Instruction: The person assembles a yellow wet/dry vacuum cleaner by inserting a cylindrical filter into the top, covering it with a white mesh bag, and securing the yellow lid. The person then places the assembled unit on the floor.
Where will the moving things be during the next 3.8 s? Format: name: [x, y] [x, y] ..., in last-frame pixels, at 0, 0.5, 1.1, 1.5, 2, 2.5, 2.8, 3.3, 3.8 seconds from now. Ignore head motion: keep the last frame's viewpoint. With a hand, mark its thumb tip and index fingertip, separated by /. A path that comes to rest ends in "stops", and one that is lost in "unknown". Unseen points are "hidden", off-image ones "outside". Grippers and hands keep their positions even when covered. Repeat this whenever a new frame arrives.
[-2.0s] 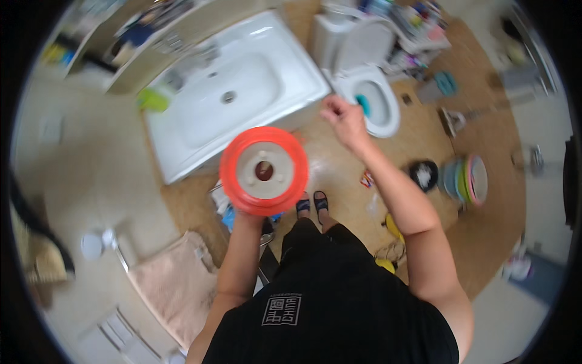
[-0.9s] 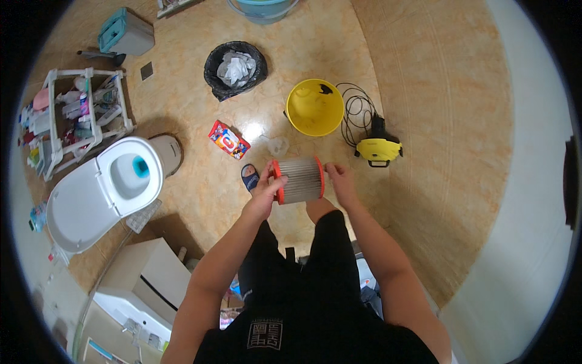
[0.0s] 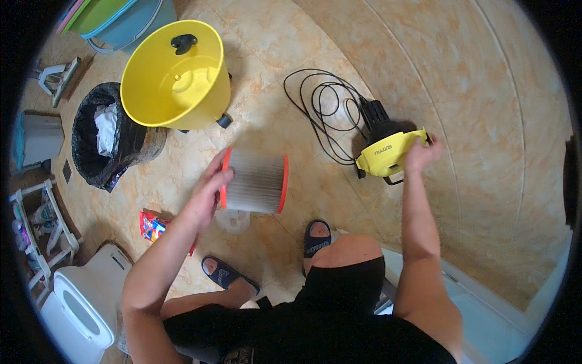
cylindrical pleated filter with orange rims: [256, 181] [234, 136] [208, 148] [199, 123] [216, 144] [222, 155] [219, 147] [214, 142] [170, 117]
yellow and black vacuum motor lid with cord: [389, 148] [388, 147] [368, 131] [286, 146] [277, 155] [278, 164] stops
small black locking knob: hidden hidden [321, 67] [252, 87] [261, 99] [253, 119] [252, 115] [315, 116] [341, 192]
left hand: [230, 170]/[232, 150] [193, 124]/[214, 123] [159, 137]/[189, 130] [158, 131]/[194, 106] [171, 136]/[199, 119] [186, 150]/[211, 132] [191, 145]/[217, 127] [177, 143]/[204, 123] [171, 109]/[204, 94]
right hand: [421, 136]/[432, 136] [420, 157]/[410, 157] [409, 132]/[398, 122] [304, 125]/[292, 119] [300, 164]/[297, 156] [265, 118]/[285, 114] [264, 122]/[273, 117] [318, 113]/[322, 118] [340, 191]/[343, 189]

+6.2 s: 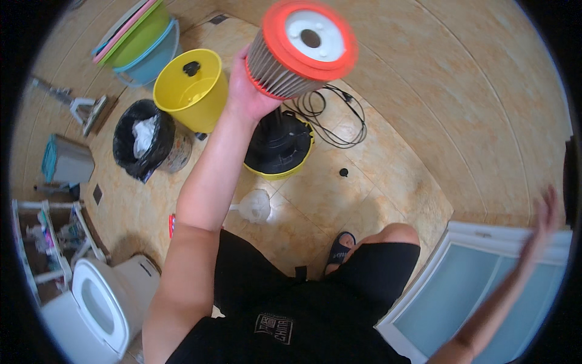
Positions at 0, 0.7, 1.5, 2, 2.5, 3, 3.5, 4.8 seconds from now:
cylindrical pleated filter with orange rims: [297, 53] [301, 98] [275, 102] [285, 110] [292, 117] [305, 119] [301, 96] [259, 117]
left hand: [253, 45]/[290, 36] [264, 95]/[274, 87] [238, 113]/[265, 94] [246, 113]/[271, 95] [258, 117]/[277, 102] [270, 126]/[277, 97] [272, 111]/[304, 95] [278, 154]/[245, 137]
right hand: [542, 203]/[553, 188] [320, 93]/[295, 95] [291, 143]/[289, 128] [294, 143]/[314, 91] [297, 143]/[311, 95] [311, 145]/[336, 99] [312, 138]/[338, 71] [260, 118]/[249, 91]

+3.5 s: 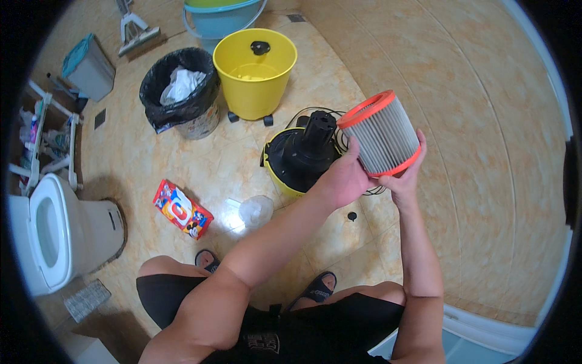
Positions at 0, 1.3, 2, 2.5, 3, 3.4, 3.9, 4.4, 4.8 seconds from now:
cylindrical pleated filter with orange rims: [380, 135] [318, 130] [323, 133] [318, 132] [319, 132] [319, 132] [325, 136] [338, 140] [340, 144]
yellow and black vacuum motor lid with cord: [300, 157] [308, 170] [308, 169] [308, 168] [306, 168] [306, 169] [306, 170] [306, 161] [306, 162]
left hand: [350, 133]/[379, 134] [313, 174]/[289, 142] [312, 175]/[292, 141] [310, 176]/[290, 142] [308, 175]/[290, 142] [308, 175]/[291, 142] [306, 176]/[298, 140] [308, 177]/[291, 150] [304, 174]/[293, 150]
right hand: [378, 178]/[418, 129] [321, 132]/[318, 100] [319, 134]/[332, 104] [336, 146]/[323, 106] [337, 145]/[324, 100] [336, 144]/[315, 107] [333, 147]/[325, 109] [345, 143]/[348, 114] [347, 143]/[353, 117]

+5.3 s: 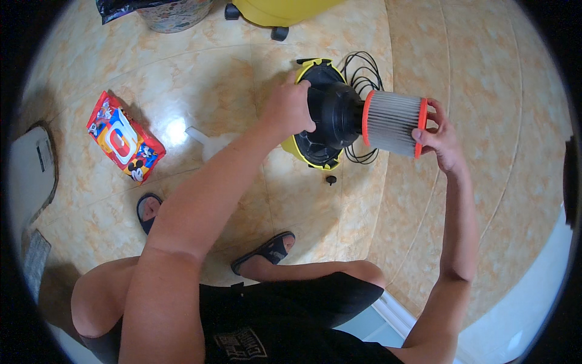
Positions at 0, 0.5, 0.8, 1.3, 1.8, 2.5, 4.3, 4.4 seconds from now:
cylindrical pleated filter with orange rims: [395, 123] [380, 123] [375, 122] stops
small black locking knob: [331, 179] [331, 179] [331, 179] [331, 179] [331, 179] [331, 179] [392, 122] [390, 121]
left hand: [307, 123]/[305, 86] [306, 123]/[307, 85] [305, 122]/[307, 85] [307, 123]/[308, 87] [305, 123]/[307, 87] [302, 124]/[302, 87] [330, 145]/[340, 91] [331, 145]/[341, 91]
right hand: [413, 131]/[422, 100] [397, 131]/[410, 102] [393, 124]/[404, 106] [385, 126]/[402, 105] [381, 125]/[403, 97] [409, 95]/[402, 88] [396, 119]/[398, 124] [396, 118]/[398, 123]

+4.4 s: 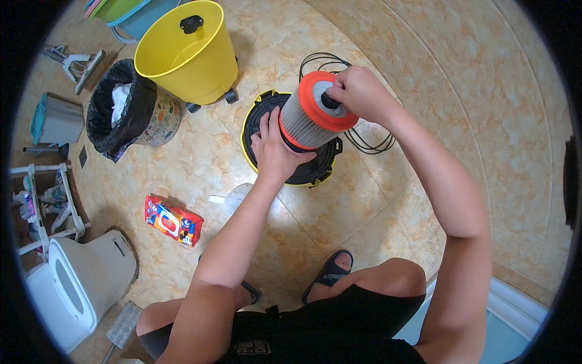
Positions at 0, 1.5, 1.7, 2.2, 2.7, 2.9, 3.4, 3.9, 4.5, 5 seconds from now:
white mesh filter bag: [238, 197] [238, 197] [238, 197] [238, 197] [238, 197] [238, 197] [238, 197] [238, 197] [250, 202] [256, 205]
left hand: [309, 157]/[278, 110] [311, 157]/[283, 110] [311, 156]/[282, 110] [312, 156]/[282, 109] [312, 156]/[283, 109] [313, 155]/[284, 109] [311, 154]/[281, 107] [245, 128]/[232, 113] [239, 202]/[232, 197] [227, 184]/[239, 181]
right hand: [331, 93]/[342, 95] [348, 106]/[333, 95] [347, 106]/[332, 94] [336, 106]/[340, 98] [330, 102]/[344, 100] [328, 100]/[344, 101] [326, 101]/[341, 101] [367, 86]/[354, 90] [265, 201]/[271, 194] [277, 199]/[274, 191]

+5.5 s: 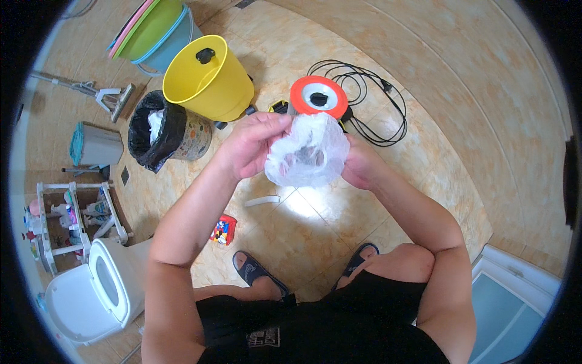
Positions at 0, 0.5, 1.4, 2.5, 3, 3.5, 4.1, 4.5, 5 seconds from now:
cylindrical pleated filter with orange rims: [318, 100] [318, 100] [316, 108] [305, 156] [314, 150] [308, 158] stops
yellow and black vacuum motor lid with cord: [282, 109] [282, 109] [302, 144] [302, 116] [303, 112] [293, 127] stops
small black locking knob: [318, 99] [318, 99] [319, 98] [298, 164] [310, 158] stops
white mesh filter bag: [307, 151] [343, 165] [280, 187] [276, 173] [258, 123] [258, 150] [292, 216] [304, 226] [319, 198]
left hand: [283, 118]/[303, 125] [303, 130]/[333, 145] [279, 173]/[279, 170] [277, 152]/[281, 142] [272, 110]/[274, 99] [253, 129]/[266, 104] [285, 212]/[294, 161] [290, 237]/[304, 217] [262, 200]/[298, 185]
right hand: [325, 146]/[312, 138] [380, 173]/[360, 153] [327, 102]/[331, 91] [313, 191]/[330, 146] [321, 178]/[341, 152] [337, 137]/[333, 122] [321, 218]/[307, 194] [349, 224]/[328, 214] [368, 194]/[358, 197]

